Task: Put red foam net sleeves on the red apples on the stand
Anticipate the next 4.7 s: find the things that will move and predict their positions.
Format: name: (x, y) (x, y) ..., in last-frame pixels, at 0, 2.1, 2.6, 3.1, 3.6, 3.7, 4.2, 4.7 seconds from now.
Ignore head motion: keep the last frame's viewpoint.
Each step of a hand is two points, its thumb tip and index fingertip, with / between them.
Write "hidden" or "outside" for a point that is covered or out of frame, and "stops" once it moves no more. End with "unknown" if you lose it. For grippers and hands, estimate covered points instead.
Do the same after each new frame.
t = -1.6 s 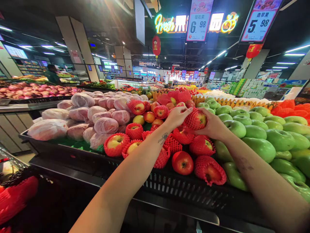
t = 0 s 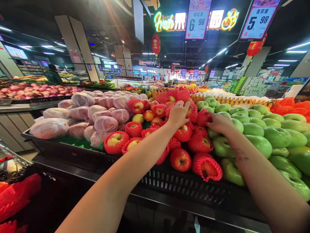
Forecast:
red foam net sleeve: hidden (192, 104) (205, 110) (221, 102) (224, 102) (224, 103) (209, 114) (195, 127)
red apple: (149, 116) (149, 116) (149, 116) hidden hidden hidden (168, 93) (194, 113)
left hand: (188, 118)/(189, 103) (175, 107)/(184, 102) (183, 112)/(183, 113) (154, 113)/(149, 109) (151, 114)/(147, 110) (151, 113)/(147, 110) (166, 89)/(167, 90) (196, 109)/(199, 116)
right hand: (206, 123)/(204, 114) (200, 110)/(198, 106) (209, 104)/(210, 104) (231, 99)/(229, 97) (228, 105)/(232, 100) (228, 106)/(231, 100) (211, 106)/(207, 102) (195, 124)/(193, 120)

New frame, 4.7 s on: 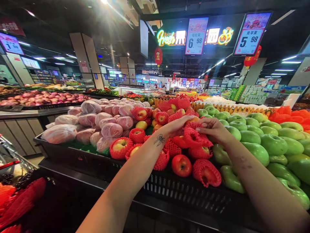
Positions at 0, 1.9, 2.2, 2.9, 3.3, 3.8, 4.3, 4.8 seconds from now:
red foam net sleeve: (195, 135) (192, 123) (193, 119) (193, 123) (195, 124) (201, 119) (196, 122) (145, 102)
red apple: (193, 121) (191, 123) (191, 119) (191, 123) (195, 124) (200, 119) (193, 122) (145, 103)
right hand: (194, 131)/(193, 128) (201, 121)/(198, 121) (207, 120)/(204, 121) (198, 117)/(201, 115) (185, 136)/(190, 117) (191, 125)/(197, 115) (196, 116)/(194, 116) (202, 114)/(203, 111)

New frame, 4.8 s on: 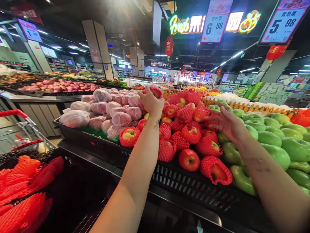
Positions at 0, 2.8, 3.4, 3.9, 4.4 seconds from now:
red foam net sleeve: hidden (208, 118) (207, 123) (209, 123) (211, 134)
left hand: (162, 99)/(152, 87) (207, 109)/(205, 105) (171, 122)/(164, 115) (171, 131)/(169, 122) (182, 106)/(173, 103)
right hand: (218, 108)/(218, 105) (207, 121)/(207, 113) (207, 120)/(213, 119) (210, 125)/(220, 125) (203, 138)/(201, 137)

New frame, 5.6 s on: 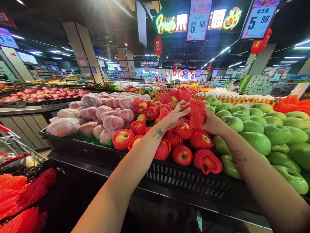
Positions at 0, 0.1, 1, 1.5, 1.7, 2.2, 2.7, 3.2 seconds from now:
red foam net sleeve: (196, 114) (196, 113) (194, 111) (197, 113) (196, 112) (193, 113) (174, 116) (175, 116)
red apple: (186, 110) (186, 111) (193, 111) (196, 113) (195, 112) (194, 114) (174, 116) (175, 116)
left hand: (191, 109)/(189, 104) (193, 111)/(189, 107) (190, 107)/(187, 105) (194, 112)/(189, 110) (194, 109)/(188, 107) (192, 122)/(191, 104) (176, 118)/(175, 107) (178, 117)/(176, 107)
right hand: (188, 128)/(189, 104) (187, 127)/(189, 106) (188, 123)/(193, 98) (195, 112)/(192, 105) (200, 104)/(193, 104) (210, 98)/(189, 105) (200, 110)/(206, 101) (189, 119)/(194, 102)

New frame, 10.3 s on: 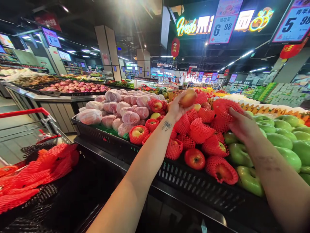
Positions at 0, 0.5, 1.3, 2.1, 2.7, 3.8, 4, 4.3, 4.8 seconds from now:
red foam net sleeve: (225, 113) (215, 114) (213, 115) (214, 116) (215, 112) (223, 115) (225, 116) (222, 117) (221, 118)
red-yellow apple: (187, 98) (198, 101) (216, 122) (217, 119) (216, 112) (220, 109) (222, 110) (220, 111) (220, 114)
left hand: (184, 92)/(185, 92) (203, 100)/(198, 95) (213, 122)/(212, 111) (211, 117)/(207, 111) (205, 108)/(202, 106) (206, 113)/(206, 112) (214, 113)/(206, 120) (210, 115)/(206, 118) (210, 114)/(203, 113)
right hand: (226, 108)/(227, 106) (215, 125)/(212, 118) (204, 129)/(208, 113) (207, 124)/(213, 111) (212, 120)/(227, 95) (211, 118)/(223, 103) (212, 118)/(219, 107) (214, 115)/(214, 109) (214, 115)/(214, 111)

